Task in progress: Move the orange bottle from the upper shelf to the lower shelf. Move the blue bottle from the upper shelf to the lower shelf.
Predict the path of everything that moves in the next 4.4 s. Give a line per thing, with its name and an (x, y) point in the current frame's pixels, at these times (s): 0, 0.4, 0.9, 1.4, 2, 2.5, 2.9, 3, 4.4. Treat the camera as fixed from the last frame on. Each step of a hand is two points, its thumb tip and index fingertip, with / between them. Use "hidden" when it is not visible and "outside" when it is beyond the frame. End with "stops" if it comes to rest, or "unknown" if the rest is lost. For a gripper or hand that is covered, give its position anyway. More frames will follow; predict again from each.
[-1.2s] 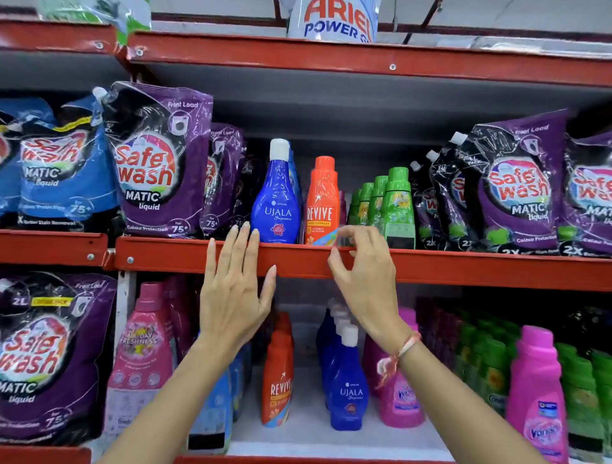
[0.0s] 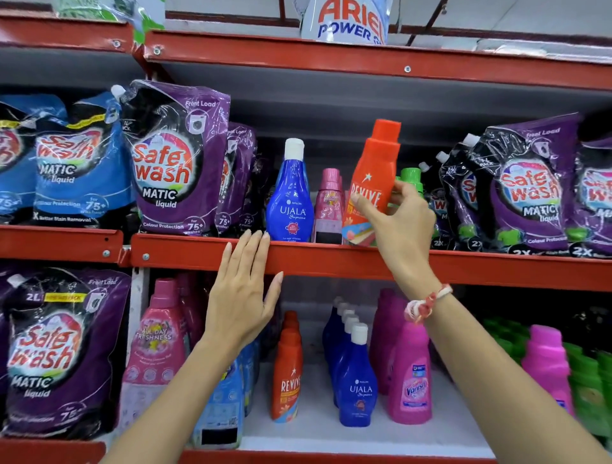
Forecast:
orange Revive bottle: (372, 185) (348, 307) (312, 394) (307, 397) stops
blue Ujala bottle with white cap: (291, 195) (291, 195) (291, 195) (291, 195) (291, 195) (293, 192) (340, 178) (352, 193) (371, 397)
left hand: (277, 270)/(261, 234) (269, 366)/(254, 326) (275, 449)/(262, 421) (278, 456)/(268, 449) (285, 440)/(262, 463) (286, 437)/outside (285, 440)/outside (285, 442)/outside (291, 461)/(272, 427)
right hand: (352, 194)/(378, 184) (332, 325)/(354, 305) (300, 410)/(324, 392) (295, 420)/(318, 396) (306, 206)/(329, 186) (282, 218)/(300, 207) (325, 201)/(345, 186) (341, 220)/(360, 203) (362, 419)/(384, 396)

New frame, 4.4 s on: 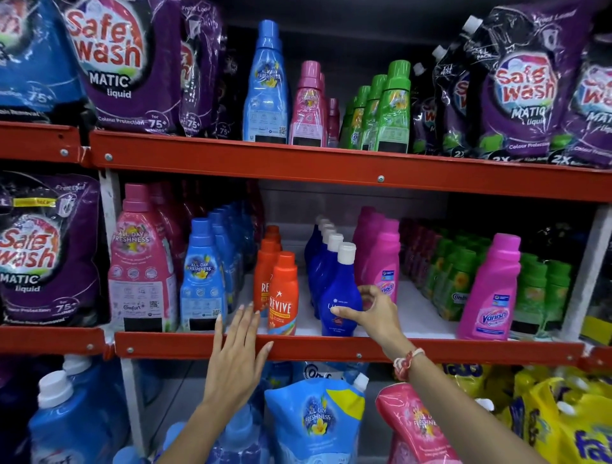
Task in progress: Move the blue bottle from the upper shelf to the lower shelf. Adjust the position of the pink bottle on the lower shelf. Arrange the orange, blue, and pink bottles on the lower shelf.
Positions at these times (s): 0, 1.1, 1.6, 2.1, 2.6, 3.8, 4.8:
orange Revive bottle: (283, 295) (283, 295) (283, 295) (283, 295) (284, 295) (269, 290) (269, 295)
pink Vanish bottle: (492, 289) (484, 288) (401, 280) (395, 283) stops
left hand: (269, 342)/(254, 319) (278, 337)/(255, 317) (278, 338)/(253, 321) (278, 336)/(254, 322) (263, 289)/(275, 285) (273, 293)/(288, 287) (320, 282)/(322, 290)
right hand: (332, 311)/(353, 294) (457, 301)/(501, 304) (379, 289)/(418, 284) (378, 299)/(408, 290) (298, 294)/(289, 315) (340, 292)/(326, 294) (354, 292)/(343, 297)

